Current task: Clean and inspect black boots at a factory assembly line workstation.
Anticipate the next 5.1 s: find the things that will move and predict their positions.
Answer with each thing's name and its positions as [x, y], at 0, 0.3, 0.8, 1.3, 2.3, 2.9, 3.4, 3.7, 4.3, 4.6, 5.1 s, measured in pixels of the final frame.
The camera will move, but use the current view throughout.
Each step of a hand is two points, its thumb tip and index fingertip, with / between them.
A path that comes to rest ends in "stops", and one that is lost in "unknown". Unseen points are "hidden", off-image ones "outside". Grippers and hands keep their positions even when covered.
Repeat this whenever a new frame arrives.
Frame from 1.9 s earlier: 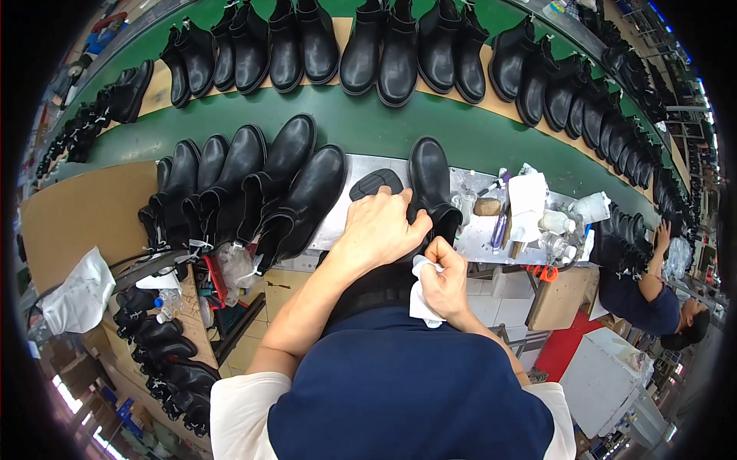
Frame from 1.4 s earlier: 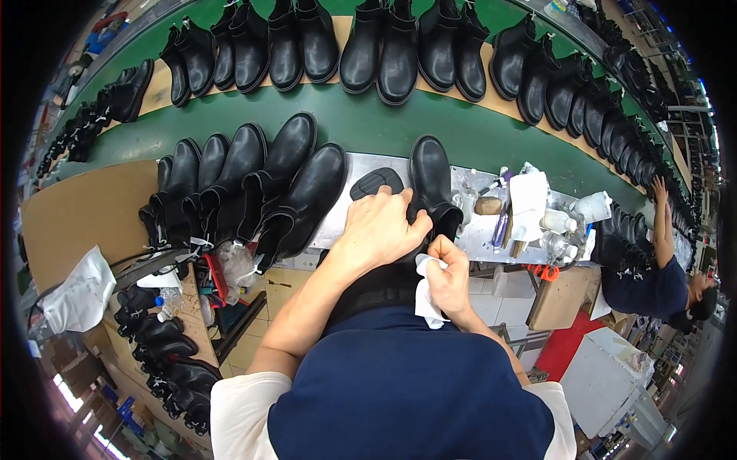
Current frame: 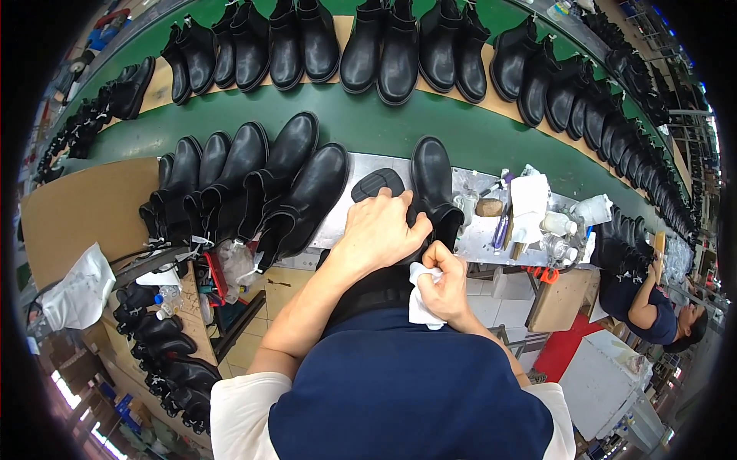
black ankle boot: [385, 212] [385, 211] [385, 212] [387, 213] [392, 239] [369, 107] [396, 109] [387, 123] [392, 160] stops
crumpled white cloth: [424, 296] [425, 293] [424, 295] [444, 283] [442, 262] [483, 237] [473, 244] [461, 212] [493, 228] stops
white cloth square: [530, 201] [530, 201] [530, 201] [530, 201] [530, 201] [530, 201] [530, 201] [530, 201] [525, 194] [526, 201] [540, 226]
left hand: [419, 218]/[404, 203] [420, 218]/[404, 203] [419, 217]/[404, 204] [417, 219]/[403, 199] [385, 228]/[374, 198] [330, 136]/[315, 116] [362, 134]/[338, 118] [320, 135]/[338, 129] [332, 156]/[360, 165] stops
right hand: [426, 267]/[434, 272] [424, 266]/[435, 270] [424, 268]/[434, 270] [435, 250]/[438, 259] [440, 222]/[436, 220] [505, 217]/[500, 212] [490, 222]/[488, 215] [478, 197]/[478, 192] [509, 215]/[524, 210] [511, 217]/[514, 214] [544, 234]/[551, 234]

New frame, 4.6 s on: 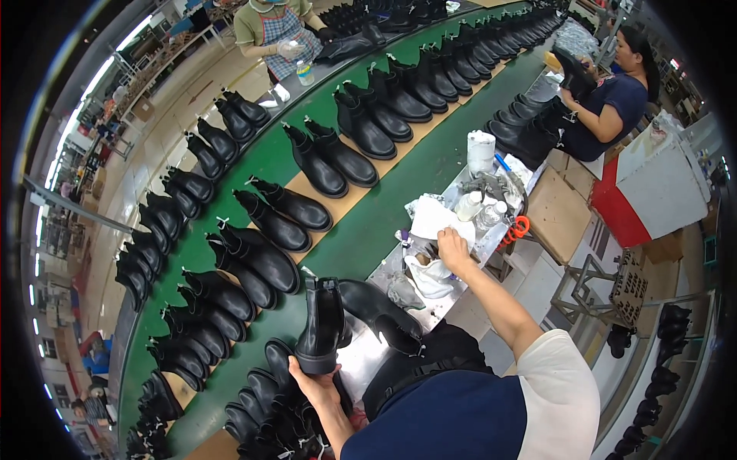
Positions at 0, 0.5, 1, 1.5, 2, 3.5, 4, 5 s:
black ankle boot: [320, 327] [321, 327] [311, 329] [313, 343] [300, 324] [291, 314] [312, 315] [344, 346]
white cloth square: [438, 220] [458, 226] [469, 244] [460, 231] [480, 204] [360, 325] [360, 313] [431, 247]
small white plastic bottle: [469, 206] [469, 206] [469, 206] [474, 190] [474, 195] stops
left hand: [288, 360]/[309, 347] [287, 360]/[309, 347] [283, 366]/[302, 350] [286, 376]/[302, 361] [284, 351]/[284, 340] [296, 352]/[289, 343] [314, 355]/[308, 344] [339, 324]/[299, 315]
right hand: [444, 242]/[443, 237] [467, 225]/[470, 218] [472, 225]/[466, 227] [462, 222]/[464, 205] [480, 195]/[479, 185] [330, 322]/[323, 310] [337, 293]/[336, 293] [360, 308]/[353, 262]

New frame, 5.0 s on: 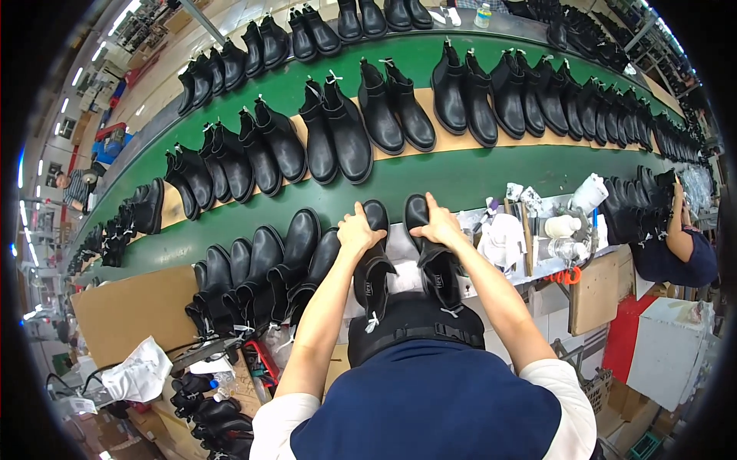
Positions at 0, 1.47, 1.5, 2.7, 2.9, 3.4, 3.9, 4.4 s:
black ankle boot: [372, 259] [369, 246] [380, 243] [368, 264] [362, 249] [368, 275] [374, 294] [377, 301]
black ankle boot: [433, 253] [408, 246] [418, 245] [390, 243] [421, 277] [421, 292] [426, 303] [426, 298]
grey stained rag wad: hidden hidden hidden [498, 224] [493, 208] [410, 218] [374, 230] [351, 268]
left hand: [383, 237]/[351, 203] [371, 217]/[355, 205] [376, 221]/[362, 209] [361, 269]/[363, 259] [375, 279]/[370, 272] [366, 314]/[359, 305] [363, 343]/[356, 332] [388, 315]/[380, 303]
right hand: [413, 236]/[435, 194] [426, 222]/[437, 211] [444, 226]/[451, 217] [476, 231]/[486, 211] [477, 223]/[488, 201] [417, 234]/[405, 215] [392, 246]/[369, 231] [374, 268]/[345, 262]

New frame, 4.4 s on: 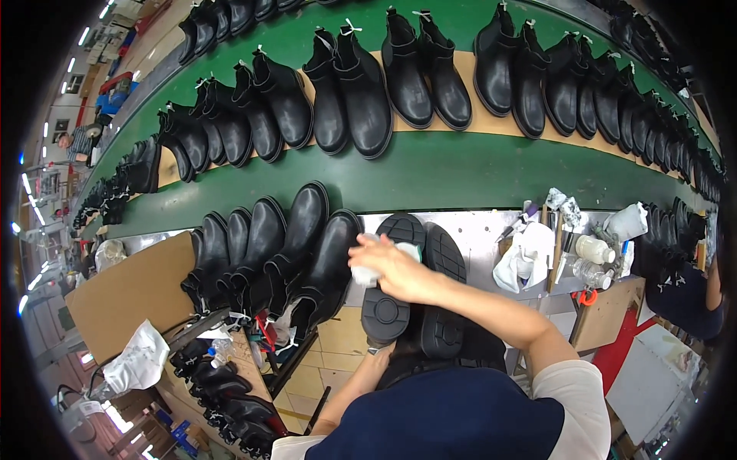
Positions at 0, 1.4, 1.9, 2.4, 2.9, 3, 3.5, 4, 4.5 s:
black ankle boot: [389, 287] [117, 146] [159, 147] stops
black ankle boot: [442, 293] [136, 132] [173, 139] stops
grey stained rag wad: [367, 264] hidden hidden [471, 247] [483, 271] stops
black ankle boot: [191, 138] [191, 138] [191, 126] [173, 132] [365, 218] [393, 238] [412, 238] [404, 227] [391, 218]
black ankle boot: [176, 147] [176, 147] [182, 146] [159, 140] [409, 201] [435, 233] [448, 225] [452, 222] [444, 220]
left hand: [399, 305]/[392, 290] [123, 158]/[125, 159] [169, 117]/[164, 122] [152, 141]/[150, 139] [379, 260]/[382, 253] [416, 284]/[418, 278] [350, 245]/[386, 248] [358, 225]/[388, 224] [375, 237]/[386, 220]
right hand: [393, 262]/[361, 252] [482, 275]/[493, 234] [495, 275]/[501, 237] [472, 265]/[495, 240] [464, 230]/[461, 202] [454, 238]/[445, 217] [462, 221]/[455, 224] [488, 226]/[461, 221] [479, 231]/[475, 208]

